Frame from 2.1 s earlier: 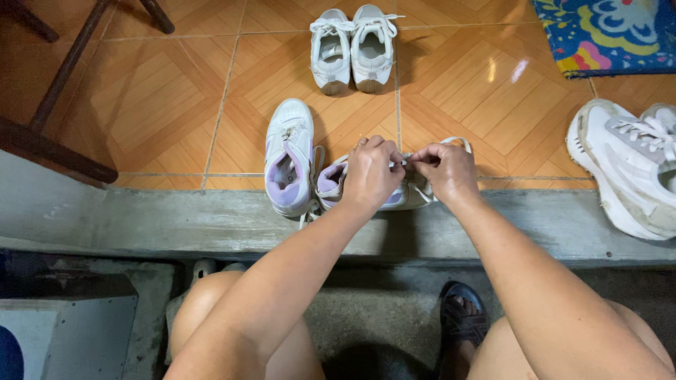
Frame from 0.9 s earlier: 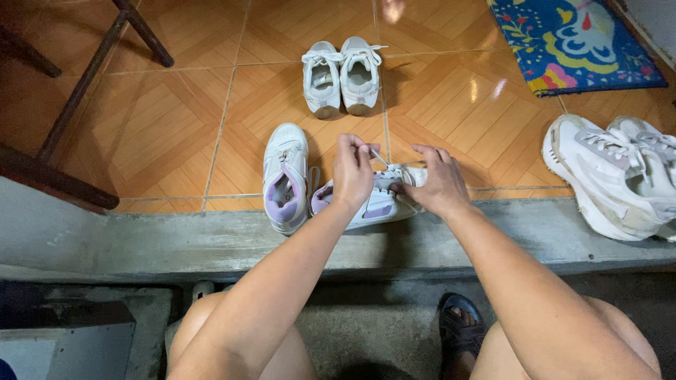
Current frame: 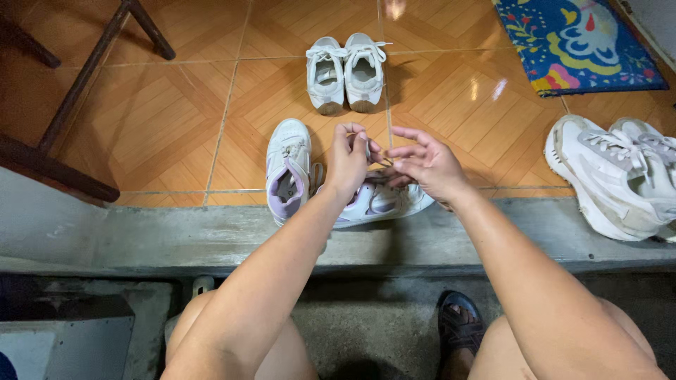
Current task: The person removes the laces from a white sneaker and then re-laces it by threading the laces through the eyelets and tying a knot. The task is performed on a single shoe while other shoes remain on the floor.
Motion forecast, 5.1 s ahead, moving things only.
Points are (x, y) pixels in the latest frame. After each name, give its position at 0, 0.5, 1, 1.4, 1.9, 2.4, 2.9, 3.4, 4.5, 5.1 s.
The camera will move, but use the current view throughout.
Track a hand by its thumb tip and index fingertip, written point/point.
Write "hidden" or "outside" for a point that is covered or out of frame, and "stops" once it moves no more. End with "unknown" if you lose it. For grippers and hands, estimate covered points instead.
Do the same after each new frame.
white shoelace: (382, 169) (392, 177) (389, 171) (389, 168) (387, 172) (394, 173) (392, 176) (394, 173) (397, 176) (382, 166)
left hand: (363, 134)/(362, 131) (362, 176)/(342, 172) (352, 123)/(348, 133) (359, 155)/(354, 154) (355, 160)/(351, 152) (390, 180)/(384, 176) (387, 169)/(384, 172) (388, 168)/(383, 168) (389, 163)/(379, 163) (360, 166)/(348, 165)
right hand: (399, 166)/(396, 134) (417, 175)/(414, 156) (420, 177)/(410, 162) (416, 172)/(407, 163) (409, 180)/(407, 174) (399, 193)/(407, 182) (410, 191)/(404, 183) (404, 185)/(404, 182) (403, 179)/(411, 178) (391, 165)/(395, 164)

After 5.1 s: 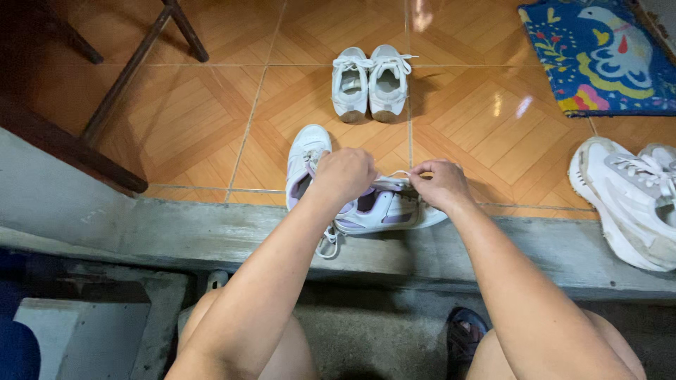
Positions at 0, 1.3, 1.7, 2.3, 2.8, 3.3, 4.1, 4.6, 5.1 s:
white shoelace: (400, 176) (424, 184) (414, 174) (404, 180) (422, 171) (410, 180) (419, 185) stops
left hand: (378, 174)/(366, 173) (429, 163)/(420, 172) (392, 156)/(394, 173) (397, 160)/(393, 178) (385, 157)/(380, 170) (406, 173)/(402, 176) (412, 185)/(405, 184) (404, 216)/(404, 204) (399, 214)/(406, 196)
right hand: (410, 176)/(413, 175) (430, 155)/(424, 176) (449, 168)/(438, 174) (409, 172)/(409, 178) (453, 166)/(462, 151) (417, 165)/(411, 174) (428, 188)/(428, 188) (429, 202)/(428, 202) (429, 201)/(431, 196)

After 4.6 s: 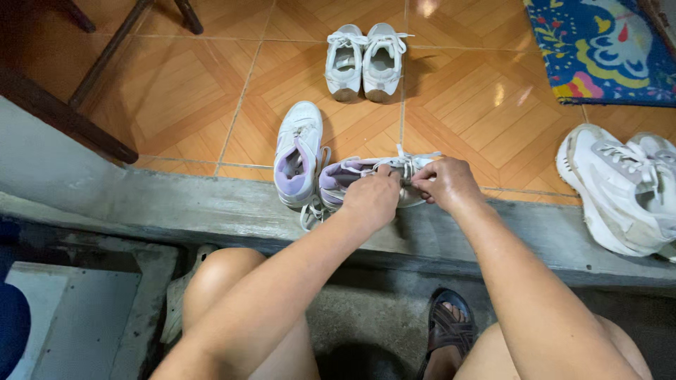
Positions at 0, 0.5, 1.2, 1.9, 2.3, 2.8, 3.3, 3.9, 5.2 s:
left hand: (389, 196)/(390, 183) (384, 193)/(392, 175) (389, 198)/(392, 171) (393, 187)/(393, 172) (395, 181)/(394, 175) (395, 182)/(393, 176) (390, 177)/(394, 172) (396, 173)/(396, 169) (390, 161)/(387, 164)
right hand: (415, 183)/(415, 183) (415, 182)/(418, 178) (415, 174)/(417, 172) (414, 180)/(418, 176) (412, 180)/(416, 176) (411, 181)/(414, 178) (408, 181)/(412, 179) (414, 179)/(409, 175) (407, 191)/(425, 135)

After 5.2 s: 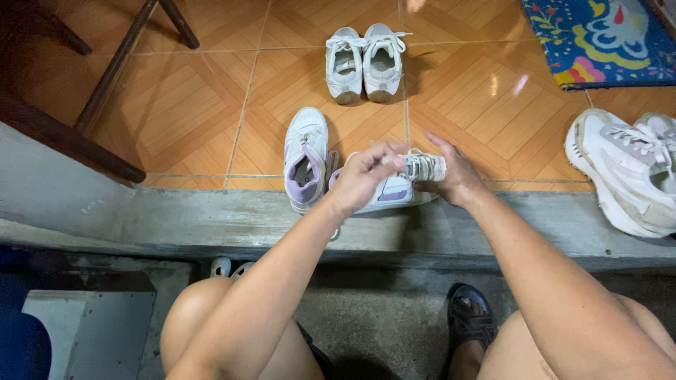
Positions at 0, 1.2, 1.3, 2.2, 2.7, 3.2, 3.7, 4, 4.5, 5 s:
white shoelace: (413, 167) (411, 168) (410, 167) (408, 179) (398, 189) (399, 181) (399, 189) (398, 189) (399, 182) (406, 183)
left hand: (401, 163)/(399, 167) (389, 182)/(382, 169) (394, 187)/(392, 170) (408, 187)/(405, 177) (402, 156)/(403, 155) (404, 155)/(408, 155) (408, 158)/(410, 155) (410, 155)/(409, 152) (395, 151)/(396, 149) (406, 194)/(386, 182)
right hand: (417, 191)/(430, 134) (422, 176)/(427, 161) (421, 174)/(426, 169) (419, 179)/(416, 171) (419, 166)/(421, 162) (415, 176)/(421, 171) (421, 172)/(420, 164) (416, 173)/(427, 169) (424, 175)/(428, 169) (419, 181)/(420, 165)

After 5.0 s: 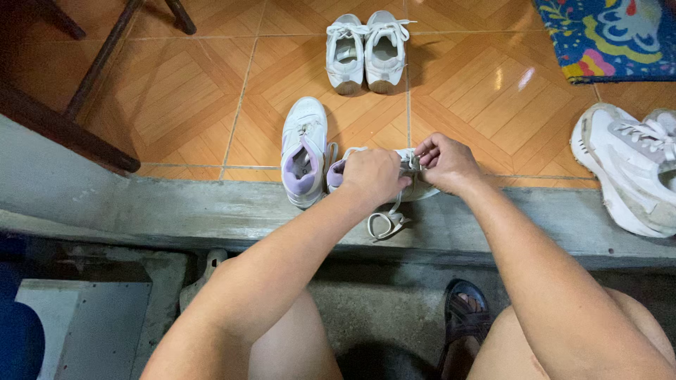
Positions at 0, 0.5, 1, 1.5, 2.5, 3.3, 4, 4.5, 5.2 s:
white shoelace: (407, 174) (408, 165) (403, 164) (414, 161) (408, 166) (413, 165) (408, 165) (406, 162) (405, 169)
left hand: (407, 185)/(386, 173) (396, 185)/(385, 173) (382, 176)/(375, 168) (411, 170)/(398, 174) (402, 179)/(403, 168) (404, 174)/(398, 163) (394, 164)/(394, 164) (388, 174)/(387, 169) (391, 183)/(376, 172)
right hand: (420, 172)/(421, 156) (411, 188)/(422, 160) (410, 188)/(420, 165) (416, 186)/(425, 169) (422, 170)/(414, 159) (426, 169)/(416, 156) (422, 168)/(415, 165) (420, 169)/(415, 165) (422, 175)/(418, 169)

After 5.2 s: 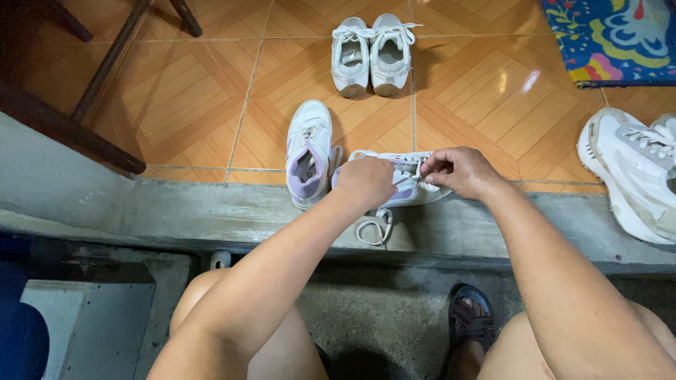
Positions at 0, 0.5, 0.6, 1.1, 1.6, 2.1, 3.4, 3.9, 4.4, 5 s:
white shoelace: (411, 174) (422, 166) (422, 166) (423, 167) (418, 166) stops
left hand: (396, 188)/(381, 176) (411, 177)/(400, 177) (412, 178)/(403, 178) (420, 177)/(421, 181) (404, 185)/(399, 177) (395, 176)/(393, 178) (395, 164)/(395, 161) (404, 150)/(407, 145) (404, 151)/(404, 148) (399, 164)/(397, 162)
right hand: (428, 180)/(424, 175) (433, 172)/(435, 158) (434, 173)/(435, 159) (433, 172)/(432, 161) (444, 171)/(443, 159) (433, 184)/(434, 174) (414, 181)/(414, 170) (436, 196)/(432, 147) (439, 192)/(435, 152) (439, 185)/(436, 163)

